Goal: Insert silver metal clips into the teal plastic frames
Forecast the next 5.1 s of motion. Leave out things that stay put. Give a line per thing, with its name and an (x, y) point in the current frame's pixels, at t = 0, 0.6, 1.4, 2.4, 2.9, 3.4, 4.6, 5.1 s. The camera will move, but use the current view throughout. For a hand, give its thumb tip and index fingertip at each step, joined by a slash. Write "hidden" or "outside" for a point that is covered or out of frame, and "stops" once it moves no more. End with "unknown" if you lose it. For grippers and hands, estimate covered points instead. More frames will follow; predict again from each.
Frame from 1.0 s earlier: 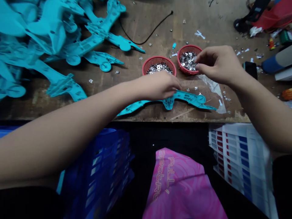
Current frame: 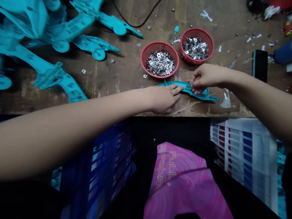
teal plastic frame: (171, 89) (170, 91) (170, 91) (170, 91) (170, 91) (172, 91) (171, 91) (178, 89)
red basket of metal clips: (197, 46) (197, 45) (199, 65) (200, 60) stops
left hand: (168, 110)/(179, 97) (174, 89)/(184, 74) (164, 69)/(168, 71) (162, 64)/(166, 59) (170, 62)/(170, 58) (180, 87)/(182, 85) (178, 90)/(184, 89) (175, 101)/(183, 97)
right hand: (181, 91)/(188, 88) (191, 69)/(186, 62) (201, 70)/(195, 70) (193, 74)/(189, 71) unknown

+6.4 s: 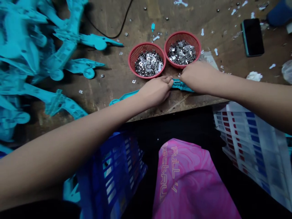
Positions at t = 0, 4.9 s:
teal plastic frame: (164, 86) outside

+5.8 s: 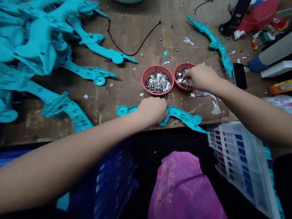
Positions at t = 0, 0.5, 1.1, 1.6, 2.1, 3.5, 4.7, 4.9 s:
left hand: (164, 110)/(160, 107) (168, 125)/(178, 112) (162, 88)/(159, 91) (154, 87)/(159, 88) (159, 91)/(160, 90) (163, 102)/(165, 88) stops
right hand: (190, 82)/(185, 81) (188, 78)/(185, 80) (187, 76)/(184, 76) stops

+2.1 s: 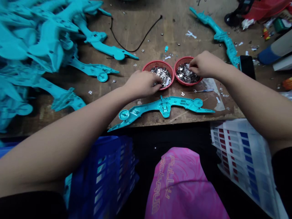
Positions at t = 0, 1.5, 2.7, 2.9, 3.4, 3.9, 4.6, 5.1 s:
left hand: (159, 85)/(161, 85) (163, 97)/(166, 83) (162, 98)/(166, 83) (161, 97)/(165, 83) (161, 98)/(165, 83) (161, 98)/(165, 83) (161, 95)/(163, 86) (160, 91)/(161, 90)

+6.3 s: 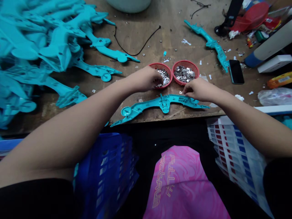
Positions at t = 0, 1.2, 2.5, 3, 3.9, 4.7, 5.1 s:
thin metal tool: (198, 90) (198, 90) (198, 90) (197, 90) (192, 90) hidden hidden
left hand: (159, 84)/(164, 86) (159, 82)/(163, 81) (159, 81)/(161, 79) (158, 82)/(161, 81) (175, 73)/(174, 71) (173, 103)/(179, 100) (173, 106)/(177, 103)
right hand: (188, 94)/(182, 95) (186, 97)/(182, 99) (192, 74)/(185, 73) (203, 90)/(203, 88) (172, 80)/(170, 73) (180, 94)/(178, 95) (180, 96)/(178, 100)

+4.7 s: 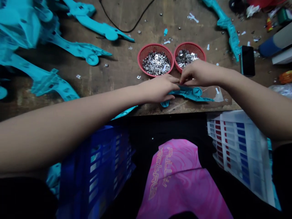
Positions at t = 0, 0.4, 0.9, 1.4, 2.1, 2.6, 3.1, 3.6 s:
right hand: (182, 86)/(179, 86) (181, 87)/(179, 92) (183, 87)/(180, 92) (182, 85)/(181, 90) (180, 88)/(180, 90) (181, 87)/(181, 92) (186, 83)/(184, 85) (206, 86)/(206, 87)

